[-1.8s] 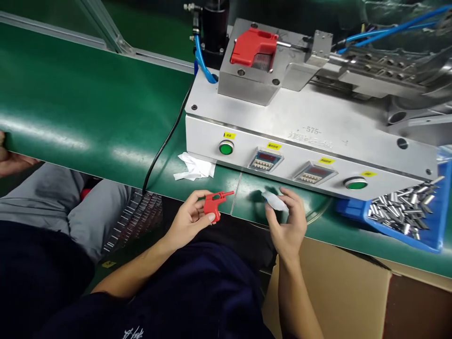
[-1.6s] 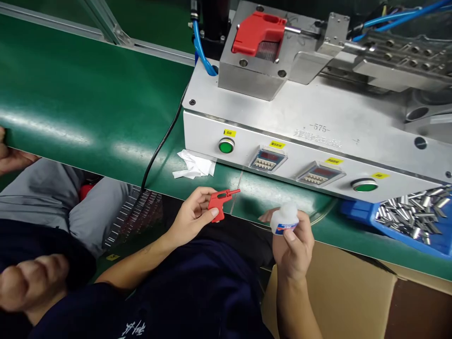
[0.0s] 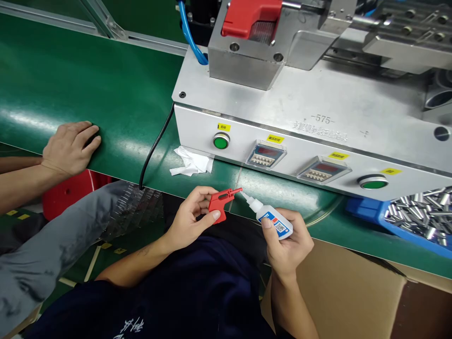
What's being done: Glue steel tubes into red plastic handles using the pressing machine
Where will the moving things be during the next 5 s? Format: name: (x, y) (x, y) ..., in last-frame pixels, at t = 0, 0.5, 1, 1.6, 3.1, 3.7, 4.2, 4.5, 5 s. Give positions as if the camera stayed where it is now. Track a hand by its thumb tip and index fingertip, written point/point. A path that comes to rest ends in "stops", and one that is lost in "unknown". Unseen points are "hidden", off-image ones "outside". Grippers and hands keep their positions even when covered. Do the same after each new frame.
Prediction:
red plastic handle: (220, 203) (221, 203) (221, 203) (216, 195) (217, 192) (213, 190) stops
small white glue bottle: (272, 219) (272, 220) (273, 220) (280, 207) (276, 203) stops
left hand: (221, 211)/(218, 196) (221, 211)/(218, 196) (221, 211)/(218, 196) (216, 196)/(219, 181) (219, 195)/(218, 182) (214, 193)/(216, 179) stops
right hand: (263, 212)/(266, 215) (264, 213)/(266, 216) (264, 213)/(267, 215) (272, 204)/(276, 200) unknown

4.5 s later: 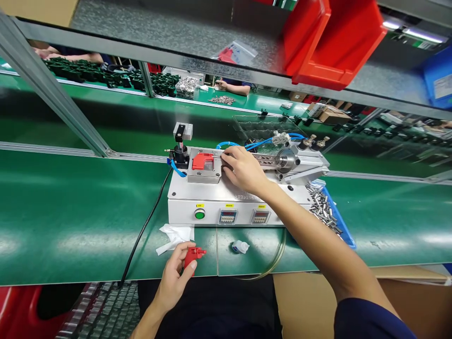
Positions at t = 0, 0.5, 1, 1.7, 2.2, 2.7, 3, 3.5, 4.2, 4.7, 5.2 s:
red plastic handle: (202, 160) (202, 160) (202, 160) (202, 160) (202, 160) (201, 157) (210, 132) (172, 281) (195, 285) (181, 278) (190, 260)
red plastic handle: (194, 255) (193, 256) (192, 256) (193, 254) (193, 254) (191, 252) (165, 227) (199, 150) (210, 154) (201, 147) (200, 161)
left hand: (195, 257)/(192, 245) (194, 258)/(192, 245) (194, 258)/(191, 246) (194, 258)/(192, 245) (194, 257)/(191, 244) (190, 256)/(188, 244) (163, 233)/(162, 221) (196, 156)/(200, 145) (208, 158)/(204, 158) (205, 164)/(202, 150) (196, 215)/(200, 209)
right hand: (224, 165)/(218, 159) (224, 164)/(217, 159) (224, 166)/(216, 159) (224, 165)/(217, 157) (224, 165)/(217, 157) (209, 157)/(203, 156) (212, 139)/(211, 142) (181, 263)/(176, 264) (197, 268)/(184, 269) (191, 265)/(187, 252) (282, 214)/(281, 208)

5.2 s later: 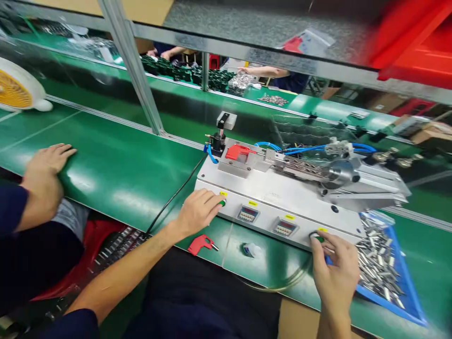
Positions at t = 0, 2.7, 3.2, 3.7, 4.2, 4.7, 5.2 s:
red plastic handle: hidden hidden hidden outside (200, 252) (211, 256) (213, 259)
small white glue bottle: (250, 250) (250, 250) (250, 250) (250, 250) (250, 250) (266, 267) (259, 267)
right hand: (317, 236)/(317, 231) outside unknown

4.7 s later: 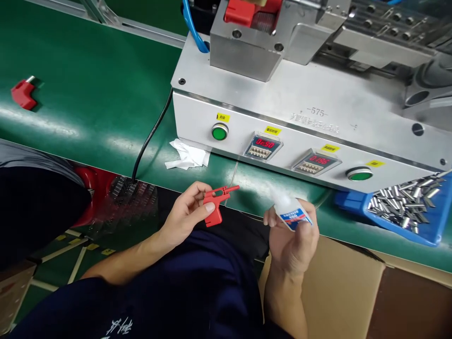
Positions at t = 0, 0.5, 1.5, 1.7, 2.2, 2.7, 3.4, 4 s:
red plastic handle: (215, 202) (217, 207) (217, 207) (219, 203) (201, 190) (207, 189) (209, 181) (210, 183)
small white glue bottle: (292, 215) (281, 215) (282, 214) (283, 204) (275, 200) stops
left hand: (217, 200)/(211, 197) (220, 209)/(213, 203) (220, 207)/(213, 202) (215, 203)/(212, 194) (212, 192)/(200, 177) (215, 190)/(208, 175) (212, 178)/(212, 169) (212, 182)/(209, 172)
right hand: (300, 216)/(286, 207) (283, 211)/(277, 210) (290, 210)/(280, 207) (277, 208)/(270, 200) (271, 218)/(282, 205) (434, 177)/(447, 193) outside outside

